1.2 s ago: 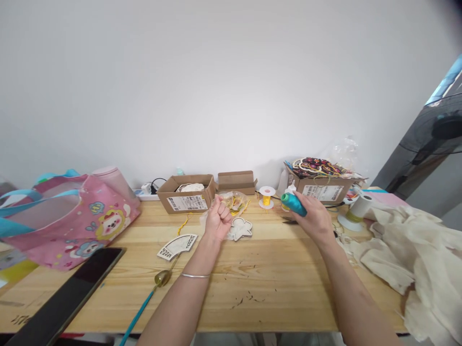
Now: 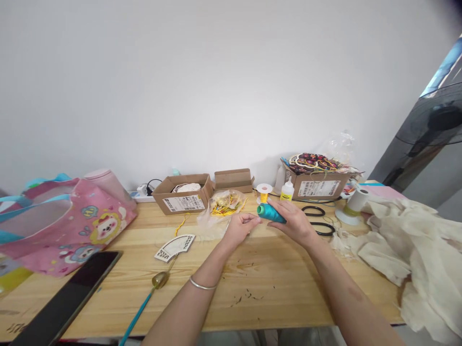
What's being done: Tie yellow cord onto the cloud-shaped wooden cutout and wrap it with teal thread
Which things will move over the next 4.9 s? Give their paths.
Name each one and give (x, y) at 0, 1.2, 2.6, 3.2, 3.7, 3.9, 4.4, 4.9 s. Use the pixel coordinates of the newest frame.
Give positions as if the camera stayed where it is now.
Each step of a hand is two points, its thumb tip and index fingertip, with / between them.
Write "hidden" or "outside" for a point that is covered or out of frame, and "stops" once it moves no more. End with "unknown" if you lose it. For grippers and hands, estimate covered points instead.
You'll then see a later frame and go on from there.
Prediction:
teal thread spool: (270, 213) (292, 198) (265, 215) (284, 204) (294, 208) (284, 209) (274, 207) (274, 207)
length of teal thread: (258, 220) (239, 201) (245, 208) (243, 195) (248, 196) (248, 196) (246, 196) (264, 200)
left hand: (261, 218)/(261, 221) (192, 193)/(196, 195) (233, 199)/(236, 205) (208, 195)/(211, 196) (215, 194)/(218, 197) (218, 194)/(221, 197) (227, 197)/(231, 202) (229, 197)/(241, 198)
right hand: (269, 221)/(265, 201) (288, 202)/(293, 185) (270, 216)/(261, 202) (277, 206)/(285, 191) (286, 206)/(292, 196) (277, 209)/(283, 197) (277, 204)/(283, 190) (300, 197)/(293, 206)

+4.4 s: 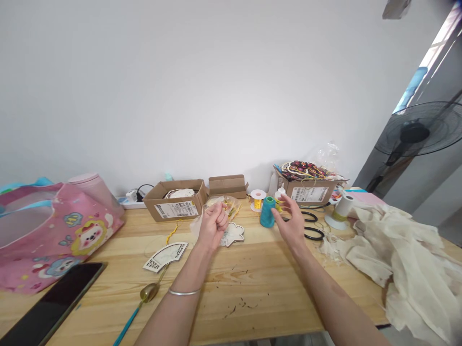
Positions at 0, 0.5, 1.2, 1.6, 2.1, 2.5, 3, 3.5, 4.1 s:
length of teal thread: (242, 202) (260, 206) (245, 205) (238, 228) (231, 249) (226, 264) (226, 275) (230, 273) (241, 273)
left hand: (223, 203)/(226, 209) (226, 203)/(237, 204) (122, 177)/(135, 190) unknown
right hand: (272, 210)/(277, 196) (293, 203)/(286, 212) (335, 201)/(321, 205) (334, 203)/(340, 201) (296, 201)/(295, 197) (247, 244)/(249, 246) (281, 220)/(267, 218) (305, 209)/(301, 203) (301, 250)/(301, 258)

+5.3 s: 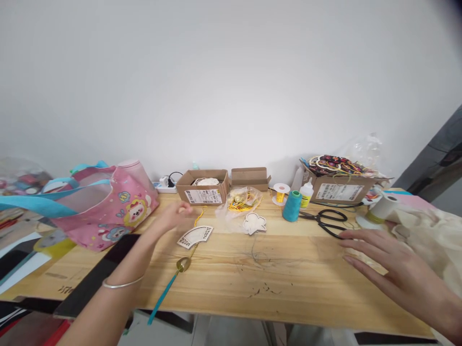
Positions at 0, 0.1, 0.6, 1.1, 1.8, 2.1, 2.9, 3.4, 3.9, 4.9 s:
length of teal thread: (258, 254) (258, 254) (276, 251) (277, 244) (268, 250) (276, 249) (263, 241) (266, 233) (268, 233) (266, 240)
left hand: (195, 208)/(192, 212) (190, 197)/(186, 203) (268, 175)/(268, 181) (291, 188)/(291, 195) (244, 195)/(247, 192) (302, 234)/(309, 232) (270, 209)/(273, 217) (267, 210)/(270, 214) (262, 201)/(291, 217) (275, 221)/(297, 234)
right hand: (351, 261)/(340, 248) (355, 258)/(343, 248) (281, 226)/(274, 203) (285, 214)/(278, 204) (325, 232)/(315, 240) (299, 224)/(301, 239) (284, 202)/(268, 204) (275, 209)/(272, 214) (276, 222)/(270, 224) (274, 217)/(269, 220)

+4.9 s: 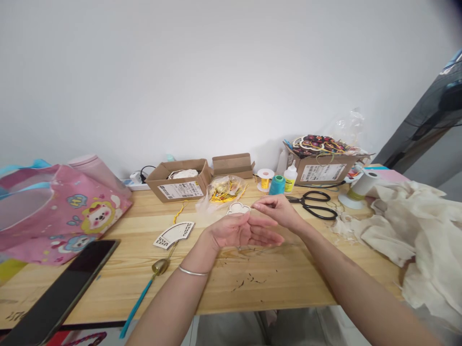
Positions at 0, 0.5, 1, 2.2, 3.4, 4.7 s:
length of teal thread: (246, 234) (240, 218) (240, 217) (237, 212) (228, 221) (244, 220)
left hand: (253, 213)/(277, 224) (238, 199)/(237, 176) (246, 199)/(242, 178) (222, 188)/(232, 175) (206, 185)/(218, 176) (245, 196)/(253, 223)
right hand: (254, 207)/(250, 210) (244, 221)/(243, 228) (244, 215)/(243, 211) (242, 214)/(240, 214) (241, 235)/(231, 239) (250, 212)/(240, 203)

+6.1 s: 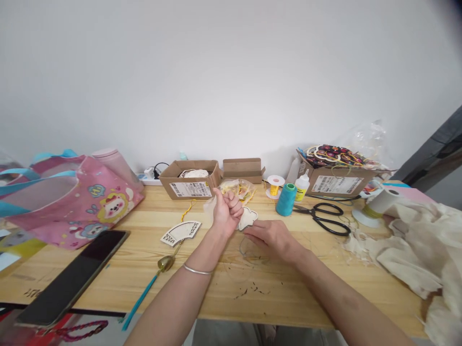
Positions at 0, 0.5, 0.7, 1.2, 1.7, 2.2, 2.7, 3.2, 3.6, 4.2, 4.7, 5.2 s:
length of teal thread: (239, 225) (246, 224) (248, 228) (255, 227) (252, 232) (239, 210) (244, 213) (244, 213) (239, 212) (235, 210) (229, 209) (250, 220)
left hand: (216, 187)/(229, 201) (243, 193)/(259, 211) (248, 195)/(265, 219) (251, 202)/(268, 238) (249, 202)/(274, 242) (223, 187)/(240, 178) (232, 188)/(257, 184) (231, 189)/(260, 185) (228, 187)/(249, 179) (224, 187)/(242, 180) (216, 185)/(238, 181) (244, 192)/(272, 207)
right hand: (249, 234)/(245, 237) (255, 224)/(249, 224) (257, 221)/(252, 220) (259, 219)/(257, 219) (253, 225)/(253, 232) (251, 225)/(249, 217) (251, 224)/(250, 221) (254, 224)/(255, 230) (251, 225)/(253, 231) (252, 221)/(252, 222) (252, 232)/(251, 237) (257, 224)/(257, 230)

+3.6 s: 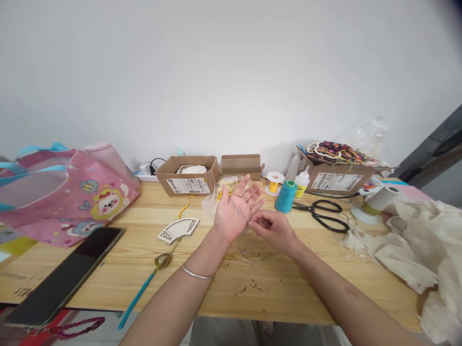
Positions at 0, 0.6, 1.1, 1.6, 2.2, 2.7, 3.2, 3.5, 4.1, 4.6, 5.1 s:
length of teal thread: (238, 210) (234, 208) (228, 206) (249, 218) (254, 222) (264, 233) (219, 203) (176, 191) (200, 191) (208, 193) (245, 207)
left hand: (226, 184)/(248, 176) (222, 184)/(242, 176) (215, 181)/(237, 177) (243, 189)/(272, 204) (250, 197)/(269, 235) (262, 207)/(282, 255) (205, 180)/(237, 199) (161, 172)/(204, 179) (197, 171)/(238, 190) (206, 173)/(243, 202) (245, 182)/(287, 228)
right hand: (251, 222)/(252, 228) (252, 218)/(251, 219) (251, 229)/(250, 234) (256, 222)/(256, 227) (260, 219)/(257, 217) (264, 207)/(266, 208) (267, 207)/(261, 212) (304, 187)/(298, 187) (287, 186)/(278, 186) (299, 206)/(288, 209) (271, 192)/(249, 204)

